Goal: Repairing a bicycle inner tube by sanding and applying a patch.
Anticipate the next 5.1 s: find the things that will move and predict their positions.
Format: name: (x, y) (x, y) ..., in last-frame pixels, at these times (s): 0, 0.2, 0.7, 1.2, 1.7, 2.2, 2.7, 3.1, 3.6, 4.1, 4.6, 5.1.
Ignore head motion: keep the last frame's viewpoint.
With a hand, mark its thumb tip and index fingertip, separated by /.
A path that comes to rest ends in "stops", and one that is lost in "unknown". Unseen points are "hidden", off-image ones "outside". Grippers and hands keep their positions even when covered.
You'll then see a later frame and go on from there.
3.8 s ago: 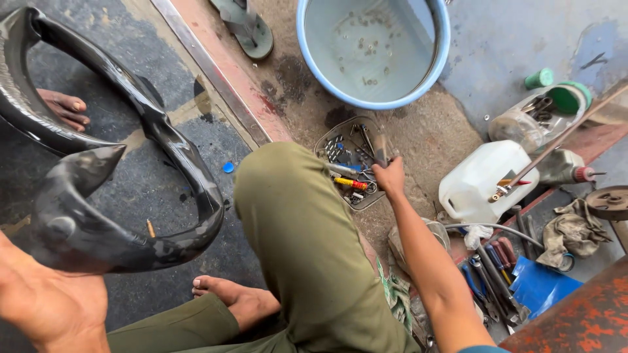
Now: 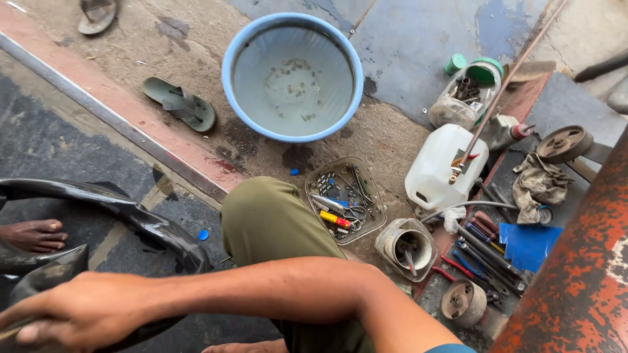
black rubber inner tube: hidden (67, 251) hidden hidden hidden hidden hidden hidden hidden outside outside outside
wooden sanding block: (15, 335) outside (93, 338) (94, 315) (90, 307) (81, 321) outside (82, 326) (72, 331) (159, 213) (135, 221) (149, 237)
reddish-brown sandpaper: hidden hidden outside (62, 343) (74, 325) (65, 345) outside (79, 344) (87, 324) (153, 212) (129, 218) (144, 235)
right hand: (29, 339)/(5, 328) (37, 337)/outside (112, 331)/(90, 316) (120, 314)/(97, 296) (123, 314)/(102, 293) (120, 324)/(133, 308) (121, 300)/(146, 287) (111, 352)/(63, 291) outside/(65, 327) (155, 200)/(132, 208) (131, 227)/(113, 190) (142, 242)/(125, 210)

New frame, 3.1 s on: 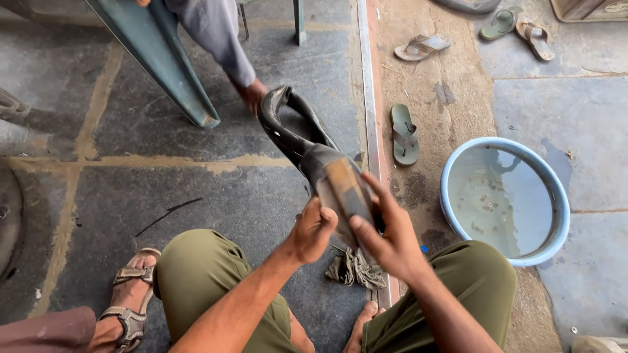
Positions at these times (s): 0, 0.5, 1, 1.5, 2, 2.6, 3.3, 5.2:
black rubber inner tube: (306, 147) (306, 147) (380, 181) (368, 181) (346, 177) (343, 178) (354, 187) (359, 184)
wooden sanding block: (351, 199) (354, 197) (404, 188) (410, 181) (394, 194) (396, 207) (413, 202) (430, 190)
reddish-brown sandpaper: (334, 204) (346, 200) (403, 184) (410, 177) (393, 191) (396, 212) (414, 198) (429, 187)
left hand: (332, 216)/(348, 197) (345, 210)/(337, 209) (360, 260)/(349, 210) (355, 233)/(354, 219) (354, 222)/(353, 210) (357, 233)/(356, 222) (362, 237)/(361, 225) unknown
right hand: (347, 226)/(364, 175) (348, 231)/(353, 192) (418, 182)/(392, 171) (416, 184)/(414, 157) (396, 194)/(397, 169) (390, 217)/(406, 184) (414, 198)/(425, 169) (451, 190)/(425, 183)

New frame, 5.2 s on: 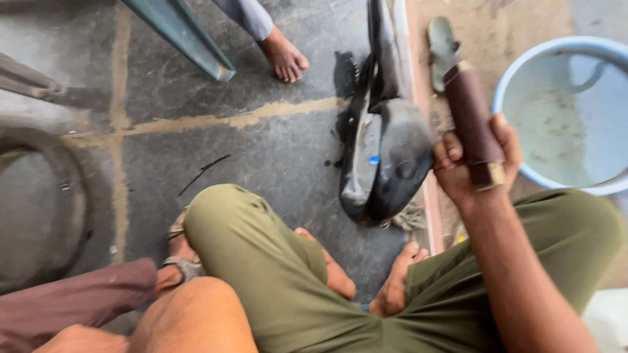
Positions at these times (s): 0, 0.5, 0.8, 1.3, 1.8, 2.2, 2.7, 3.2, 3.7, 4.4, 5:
black rubber inner tube: (392, 127) (392, 127) (392, 127) (387, 117) (384, 121) (386, 124) (380, 123) (375, 125) (381, 135) (377, 133) (395, 130)
wooden sanding block: (474, 126) (468, 118) (456, 118) (455, 125) (490, 116) (487, 97) (436, 150) (416, 144) (458, 110) (421, 138) (493, 140)
reddish-brown sandpaper: (473, 122) (467, 114) (455, 115) (454, 121) (487, 114) (485, 99) (434, 153) (413, 147) (455, 112) (418, 140) (488, 142)
right hand: (501, 122)/(467, 117) (496, 107)/(462, 112) (485, 113)/(454, 111) (482, 117)/(450, 111) (476, 122)/(503, 83) (438, 102)/(467, 57) (406, 174)/(420, 139) (403, 154)/(421, 111) (426, 121)/(467, 74) (414, 138)/(442, 95) (470, 142)/(526, 106)

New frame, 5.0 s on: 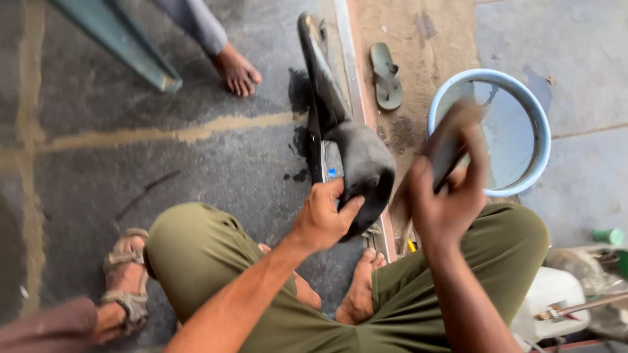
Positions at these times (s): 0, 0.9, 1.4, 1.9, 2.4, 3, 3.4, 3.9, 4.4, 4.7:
black rubber inner tube: (351, 147) (342, 146) (347, 155) (357, 155) (346, 147) (338, 155) (328, 161) (345, 160) (344, 151) (354, 155)
wooden sanding block: (442, 157) (383, 205) (405, 149) (442, 168) (378, 214) (436, 153) (390, 173) (413, 141) (402, 185) (438, 150)
reddish-brown sandpaper: (438, 159) (378, 205) (403, 151) (438, 170) (373, 212) (432, 152) (384, 171) (411, 141) (399, 185) (432, 150)
left hand: (360, 199)/(345, 203) (366, 215)/(362, 209) (367, 212)/(363, 203) (366, 214)/(363, 209) (362, 211)/(365, 208) (359, 209)/(358, 189) (351, 197)/(346, 189) (358, 202)/(357, 202) (357, 202)/(353, 208) (362, 206)/(360, 200)
right hand: (423, 159)/(465, 127) (370, 214)/(380, 164) (384, 163)/(400, 132) (428, 160)/(468, 132) (366, 222)/(368, 172) (433, 150)/(452, 114) (394, 175)/(400, 137) (373, 162)/(391, 128) (381, 188)/(417, 138) (405, 163)/(437, 127)

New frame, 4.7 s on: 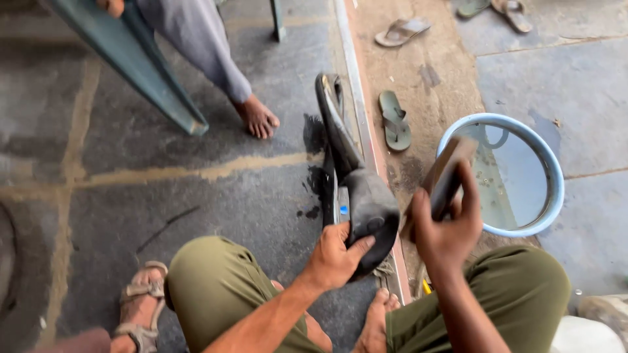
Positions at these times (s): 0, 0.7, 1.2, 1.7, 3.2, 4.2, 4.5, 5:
black rubber inner tube: (359, 186) (367, 192) (336, 180) (335, 170) stops
wooden sanding block: (442, 186) (439, 172) (418, 192) (385, 214) (371, 222) (358, 221) (352, 219) (359, 206)
reddish-brown sandpaper: (436, 186) (435, 174) (413, 187) (382, 212) (345, 222) (346, 238) (342, 234) (339, 229)
left hand: (372, 237)/(370, 232) (370, 238)/(370, 228) (344, 219)/(336, 204) (353, 222)/(353, 226) (359, 241)/(359, 229) (342, 224)/(353, 217) (335, 223)/(337, 198) (335, 220)/(344, 203)
right hand: (412, 198)/(441, 166) (401, 186)/(432, 156) (415, 198)/(432, 167) (382, 231)/(394, 185) (380, 227)/(365, 217) (372, 231)/(363, 218) (369, 229)/(361, 206) (368, 224)/(365, 195)

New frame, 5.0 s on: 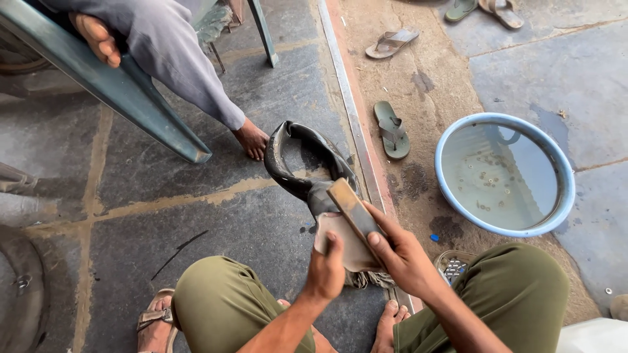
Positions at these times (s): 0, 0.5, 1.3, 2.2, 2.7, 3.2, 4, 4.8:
black rubber inner tube: (316, 184) (316, 184) (316, 184) (309, 190) (364, 246) (344, 233) (342, 231) (340, 229)
wooden sanding block: (359, 218) (345, 235) (356, 235) (409, 208) (430, 196) (395, 204) (440, 211) (403, 223)
reddish-brown sandpaper: (341, 242) (335, 251) (348, 241) (407, 200) (430, 187) (393, 198) (437, 207) (400, 225)
left hand: (336, 233)/(346, 216) (349, 241)/(345, 221) (358, 246)/(352, 249) (311, 227)/(310, 223) (368, 291)/(372, 273) (375, 271)/(372, 243) (385, 280)/(389, 262) (394, 272)/(393, 261)
right hand: (368, 235)/(365, 206) (359, 250)/(348, 223) (348, 271)/(347, 216) (413, 211)/(413, 179) (434, 194)/(430, 166) (393, 199)/(389, 196) (452, 199)/(420, 192) (391, 238)/(396, 201)

